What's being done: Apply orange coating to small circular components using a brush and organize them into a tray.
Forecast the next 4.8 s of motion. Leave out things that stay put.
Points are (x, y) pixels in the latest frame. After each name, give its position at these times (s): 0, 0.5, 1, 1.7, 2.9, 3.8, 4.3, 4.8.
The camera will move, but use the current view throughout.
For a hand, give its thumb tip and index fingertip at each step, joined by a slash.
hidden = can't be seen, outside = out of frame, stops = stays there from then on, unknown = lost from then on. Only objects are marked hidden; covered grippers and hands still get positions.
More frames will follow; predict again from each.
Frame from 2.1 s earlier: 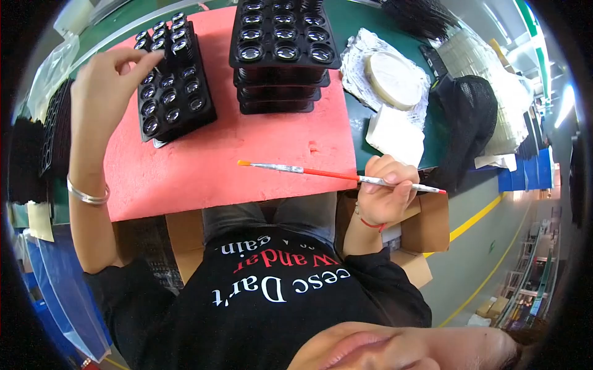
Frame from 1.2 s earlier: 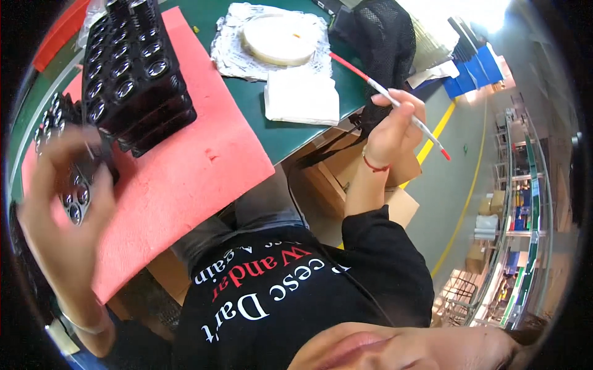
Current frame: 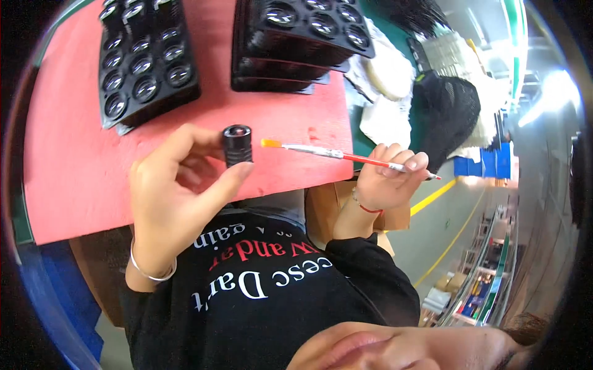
red-handled paintbrush: (352, 158) (343, 155) (345, 146) (341, 156) (346, 162) (358, 172) (438, 140) (436, 136)
black cylindrical lens barrel: (237, 146) (238, 148) (237, 150) (235, 144) (108, 33) hidden hidden (106, 35)
black cylindrical lens barrel: hidden hidden hidden hidden hidden hidden (259, 41) (214, 158)
left hand: (237, 165)/(219, 147) (238, 169)/(221, 148) (235, 172)/(230, 141) (230, 165)/(219, 140) (105, 47)/(94, 39) outside (291, 54)/(329, 17) (213, 175)/(209, 148)
right hand: (432, 175)/(409, 167) (424, 174)/(401, 165) (421, 172)/(399, 164) (421, 170)/(397, 162) (420, 167)/(398, 164) (422, 167)/(402, 167) (466, 189)/(457, 174) (458, 156)/(447, 146)

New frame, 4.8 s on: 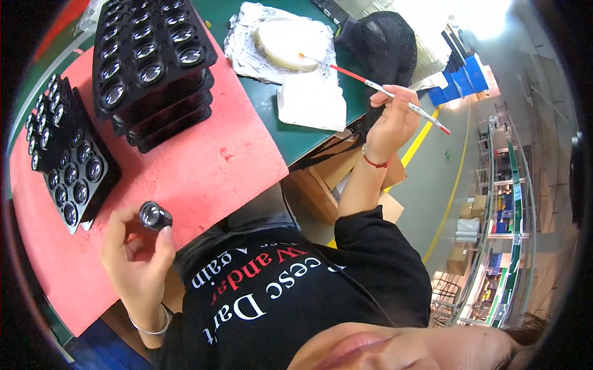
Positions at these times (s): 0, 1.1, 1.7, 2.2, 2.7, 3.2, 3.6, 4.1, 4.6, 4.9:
red-handled paintbrush: (374, 86) (267, 151) (264, 165) (265, 159) (264, 164) (264, 172) (264, 173) (271, 177) (347, 136) (379, 81)
black cylindrical lens barrel: (155, 216) (159, 214) (156, 202) (158, 210) (73, 164) (68, 125) (67, 131) stops
black cylindrical lens barrel: hidden hidden hidden hidden hidden hidden hidden hidden (108, 108) (146, 230)
left hand: (161, 230)/(147, 211) (162, 234)/(147, 210) (164, 222)/(145, 205) (161, 229)/(148, 205) (78, 193)/(60, 167) (72, 141)/(60, 138) (68, 139)/(56, 150) outside (97, 134)/(85, 86) (152, 243)/(138, 226)
right hand: (408, 96)/(391, 91) (361, 138)/(332, 142) (360, 143)/(328, 147) (354, 147)/(325, 148) (354, 150)/(325, 152) (349, 154)/(322, 156) (348, 158)/(319, 157) (328, 161)/(304, 162) (411, 138)/(387, 137) (416, 96)/(398, 88)

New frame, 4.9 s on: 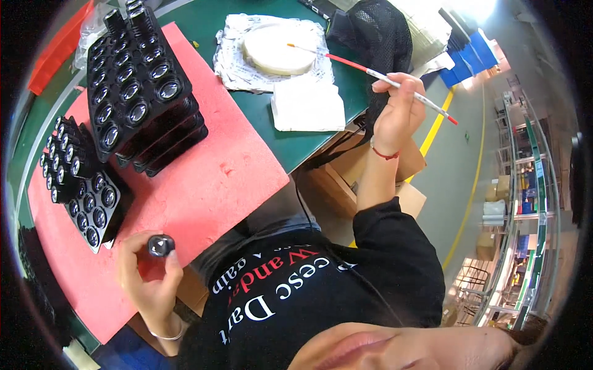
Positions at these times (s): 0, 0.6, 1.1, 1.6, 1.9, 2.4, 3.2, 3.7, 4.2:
red-handled paintbrush: (372, 73) (366, 70) (291, 144) (247, 183) (252, 181) (250, 165) (241, 187) (242, 180) (245, 182)
black cylindrical lens barrel: (160, 246) (165, 237) (161, 223) (162, 224) (165, 226) (159, 227) (155, 227) (149, 228) (83, 206)
left hand: (167, 257)/(153, 243) (170, 251)/(154, 239) (164, 240)/(146, 230) (167, 242)/(146, 232) (166, 245)/(146, 231) (160, 246)/(141, 229) (156, 248)/(143, 231) (152, 247)/(139, 229) (93, 225)/(74, 210)
right hand: (413, 83)/(393, 77) (404, 70)/(383, 69) (379, 131)/(351, 135) (328, 156)/(299, 158) (327, 150)/(301, 153) (329, 142)/(305, 145) (306, 177)/(293, 166) (310, 176)/(298, 163) (316, 176)/(304, 162)

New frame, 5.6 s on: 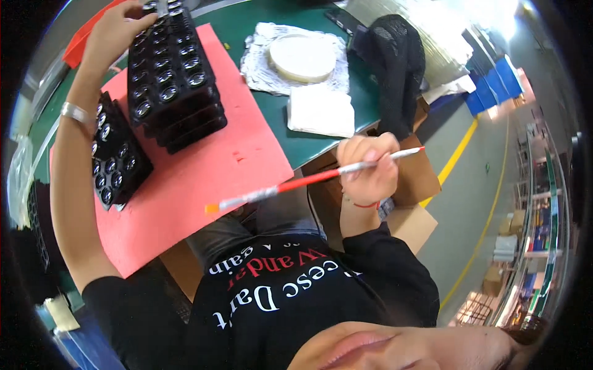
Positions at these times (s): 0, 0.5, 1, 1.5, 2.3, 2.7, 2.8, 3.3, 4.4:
red-handled paintbrush: (320, 177) (382, 83) (374, 81) (368, 88) (268, 172) (265, 171) (267, 171) (269, 164) (266, 176)
black cylindrical lens barrel: (149, 11) (179, 202) (176, 196) (166, 209) (172, 196) (172, 198) (172, 197) (167, 204) (90, 162)
left hand: (151, 16)/(141, 14) (183, 216)/(175, 195) (175, 207)/(165, 190) (174, 220)/(158, 204) (177, 211)/(164, 196) (175, 214)/(163, 195) (175, 214)/(163, 194) (170, 220)/(157, 200) (118, 59)/(102, 53)
right hand: (395, 156)/(372, 157) (414, 89)/(395, 84) (391, 77)/(377, 79) (427, 103)/(409, 99) (330, 161)/(320, 150) (324, 158)/(316, 152) (325, 157)/(316, 152) (329, 154)/(320, 149) (321, 170)/(311, 161)

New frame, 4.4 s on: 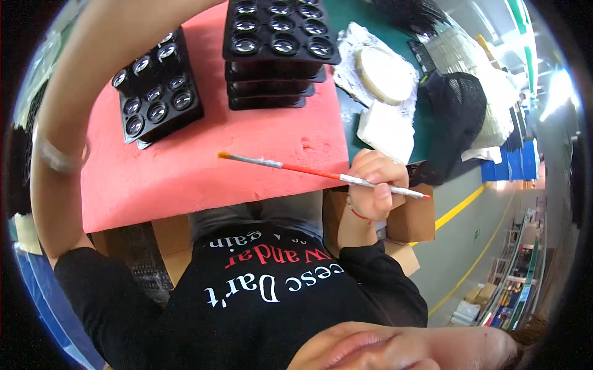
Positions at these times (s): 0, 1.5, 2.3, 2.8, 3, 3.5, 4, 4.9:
red-handled paintbrush: (324, 174) (323, 168) (328, 163) (323, 166) (321, 161) (325, 150) (326, 151) (332, 168)
black cylindrical lens barrel: hidden (225, 159) (221, 163) (217, 151) (218, 151) (215, 159) (164, 83) (175, 72)
left hand: outside (232, 179)/(217, 158) (221, 182)/(214, 157) (228, 169)/(205, 149) (227, 170)/(206, 150) (220, 179)/(207, 152) (161, 106)/(154, 78) (224, 13)/outside
right hand: (382, 188)/(373, 175) (415, 175)/(390, 167) (413, 169)/(392, 166) (413, 177)/(390, 170) (407, 173)/(385, 169) (409, 167)/(388, 164) (407, 175)/(387, 169) (394, 182)/(375, 173)

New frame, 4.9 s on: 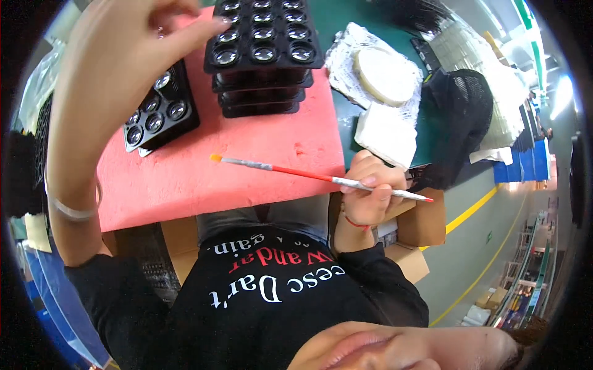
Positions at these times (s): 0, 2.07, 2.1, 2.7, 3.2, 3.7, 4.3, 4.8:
red-handled paintbrush: (322, 177) (353, 179) (352, 176) (345, 177) (343, 171) (343, 166) (337, 171) (337, 176)
black cylindrical lens barrel: hidden (233, 166) (234, 166) (229, 171) (226, 174) (130, 125) (132, 107) (137, 102)
left hand: (195, 29)/(178, 16) (230, 184)/(218, 164) (231, 186)/(219, 166) (224, 189)/(223, 166) (221, 192)/(223, 166) (139, 142)/(121, 125) (137, 121)/(121, 114) (140, 115)/(126, 112)
right hand: (389, 191)/(369, 180) (433, 186)/(405, 185) (433, 187)/(404, 185) (421, 187)/(398, 183) (419, 189)/(396, 182) (420, 189)/(396, 181) (415, 194)/(391, 183) (412, 194)/(389, 187)

